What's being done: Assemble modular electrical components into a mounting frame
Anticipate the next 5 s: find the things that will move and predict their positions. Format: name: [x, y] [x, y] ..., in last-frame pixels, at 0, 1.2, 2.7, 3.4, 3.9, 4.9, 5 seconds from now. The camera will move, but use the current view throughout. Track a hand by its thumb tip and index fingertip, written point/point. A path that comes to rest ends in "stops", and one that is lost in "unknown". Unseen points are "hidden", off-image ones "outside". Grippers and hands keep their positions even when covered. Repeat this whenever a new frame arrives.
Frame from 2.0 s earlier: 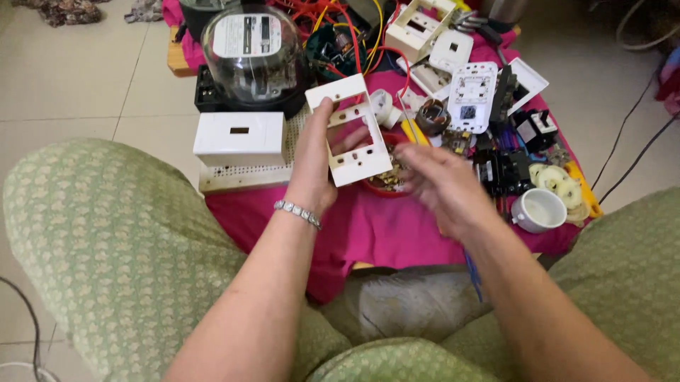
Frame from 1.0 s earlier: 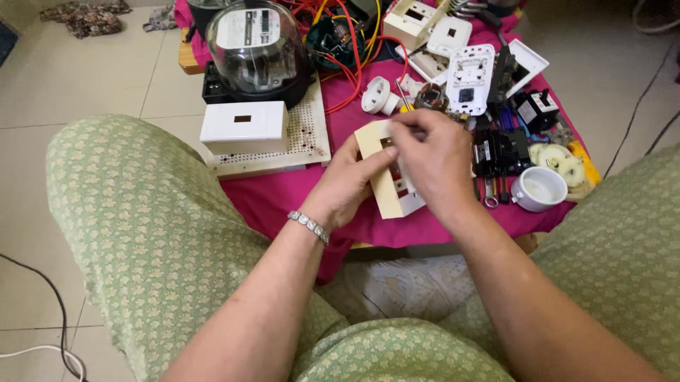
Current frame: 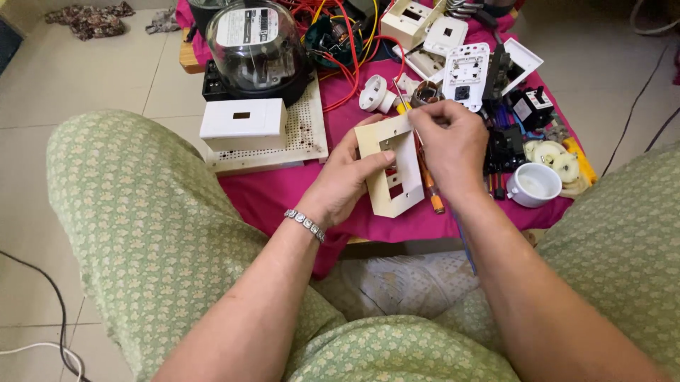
cream plastic electrical mounting box: [390, 167] [388, 166] [380, 140] [380, 140] [385, 142] [365, 137] [369, 142]
left hand: [397, 155]/[379, 115] [386, 158]/[380, 127] [392, 162]/[377, 117] [392, 167]/[381, 112] [398, 167]/[384, 111] [386, 157]/[368, 106] [389, 160]/[376, 110]
right hand: [413, 117]/[417, 118] [411, 121]/[414, 123] [400, 117]/[403, 115] [396, 120]/[399, 116] [401, 118]/[402, 115] [378, 127]/[377, 125] [376, 127]/[377, 125]

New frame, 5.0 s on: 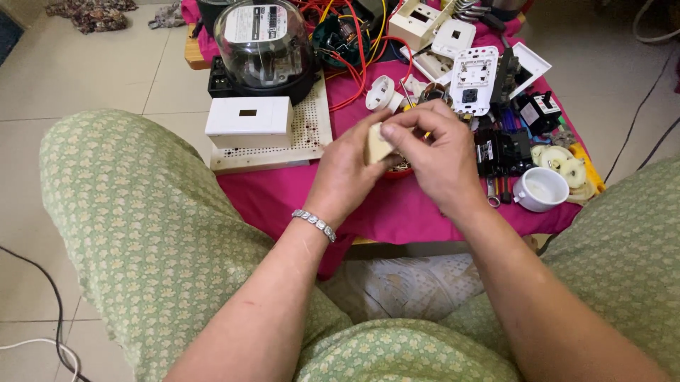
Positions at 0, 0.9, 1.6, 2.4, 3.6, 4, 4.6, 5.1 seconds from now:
cream plastic electrical mounting box: [378, 143] [375, 139] [375, 134] [387, 139] [396, 169] [395, 153] [398, 133] [393, 128]
left hand: [397, 162]/[387, 112] [390, 160]/[379, 103] [395, 153]/[375, 101] [405, 165]/[390, 111] [402, 163]/[392, 118] [406, 154]/[393, 121] [406, 146]/[393, 100] [406, 149]/[395, 103]
right hand: [386, 129]/[387, 127] [385, 129]/[385, 124] [395, 121]/[394, 122] [406, 123]/[408, 121] [398, 124]/[395, 120] [402, 124]/[402, 118] [418, 111]/[423, 99] [414, 113]/[416, 115]

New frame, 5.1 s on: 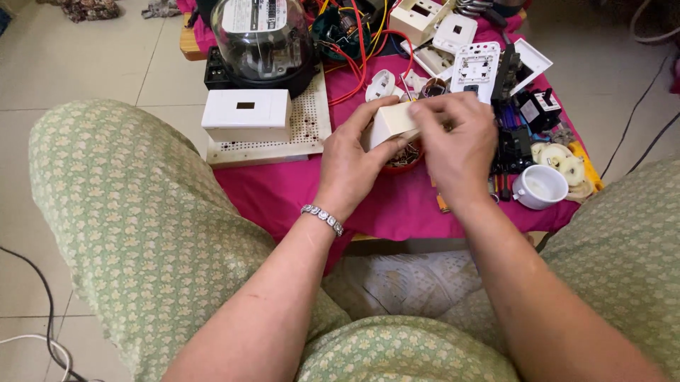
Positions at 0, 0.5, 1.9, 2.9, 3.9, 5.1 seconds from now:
left hand: [406, 146]/[396, 99] [410, 151]/[397, 108] [408, 159]/[399, 116] [402, 157]/[395, 117] [407, 150]/[395, 110] [394, 139]/[380, 100]
right hand: [416, 109]/[417, 111] [424, 99]/[430, 107] [420, 109]/[424, 113] [395, 118]/[399, 117] [407, 111]/[409, 112] [395, 122]/[399, 121]

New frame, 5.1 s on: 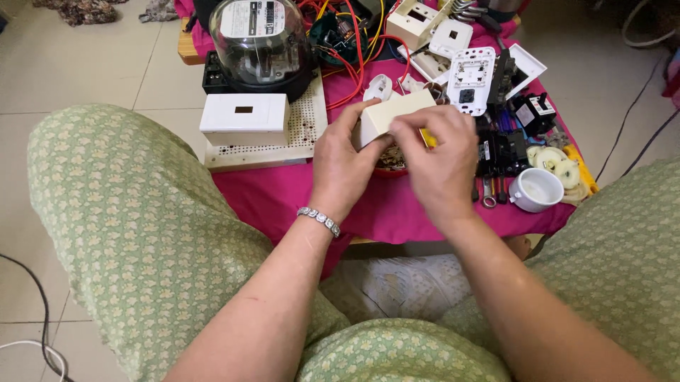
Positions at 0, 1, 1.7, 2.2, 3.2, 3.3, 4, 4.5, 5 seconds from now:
cream plastic electrical mounting box: [393, 117] [392, 118] [397, 135] [380, 134] [389, 147] [395, 142] [387, 129] [389, 139] [387, 136]
left hand: [392, 142]/[378, 103] [389, 145]/[378, 105] [394, 165]/[385, 131] [381, 150]/[371, 129] [396, 162]/[386, 138] [395, 160]/[384, 135] [404, 142]/[382, 109] [412, 150]/[397, 115] [408, 155]/[395, 117]
right hand: [394, 125]/[398, 124] [392, 124]/[392, 128] [432, 113]/[429, 106] [381, 143]/[384, 139] [400, 129]/[407, 131] [419, 121]/[423, 123] [418, 115]/[422, 112] [400, 112]/[400, 109] [401, 113]/[402, 112]

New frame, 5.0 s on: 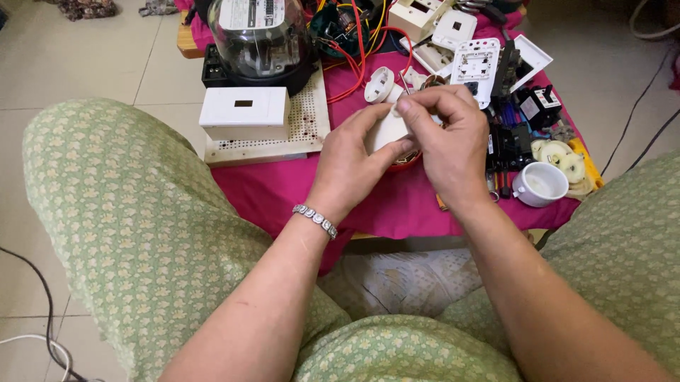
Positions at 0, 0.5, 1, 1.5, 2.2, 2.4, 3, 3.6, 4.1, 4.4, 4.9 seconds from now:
cream plastic electrical mounting box: [389, 131] [369, 125] [379, 135] [382, 142] [374, 135] [375, 134] [380, 119] [377, 128] [375, 128] [375, 127] [372, 138]
left hand: [410, 149]/[397, 111] [379, 140]/[376, 101] [384, 148]/[384, 116] [387, 158]/[386, 126] [380, 150]/[377, 118] [381, 149]/[378, 118] [399, 132]/[380, 90] [396, 141]/[382, 105] [395, 142]/[381, 107] [392, 144]/[378, 103] [393, 149]/[376, 124]
right hand: [403, 107]/[404, 106] [389, 124]/[395, 123] [394, 126]/[402, 127] [394, 126]/[401, 126] [391, 129]/[396, 127] [390, 128]/[396, 128] [414, 113]/[417, 115] [398, 121]/[407, 122] [395, 120]/[402, 122] [398, 123]/[402, 127] [395, 120]/[400, 119]

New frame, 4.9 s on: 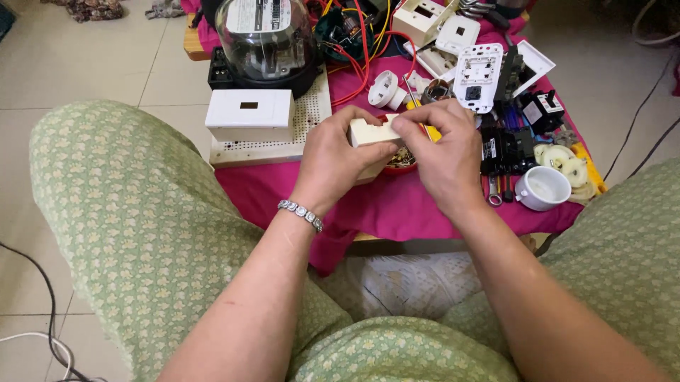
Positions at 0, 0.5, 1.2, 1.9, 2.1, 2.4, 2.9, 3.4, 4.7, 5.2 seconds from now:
cream plastic electrical mounting box: [374, 141] [375, 145] [379, 146] [379, 145] [375, 146] [371, 144] [368, 141] [368, 141] [364, 148] [360, 145]
left hand: [394, 152]/[378, 127] [391, 160]/[377, 134] [390, 166]/[380, 140] [390, 165]/[376, 140] [386, 161]/[372, 138] [385, 159]/[368, 134] [382, 154]/[364, 130] [387, 154]/[370, 124] [383, 157]/[381, 124] [378, 156]/[371, 116]
right hand: [396, 123]/[401, 122] [396, 124]/[398, 122] [391, 114]/[393, 112] [408, 108]/[403, 104] [397, 118]/[405, 110] [399, 129]/[408, 136] [396, 129]/[404, 136] [403, 124]/[403, 122] [362, 126]/[362, 123] [364, 133]/[366, 132]

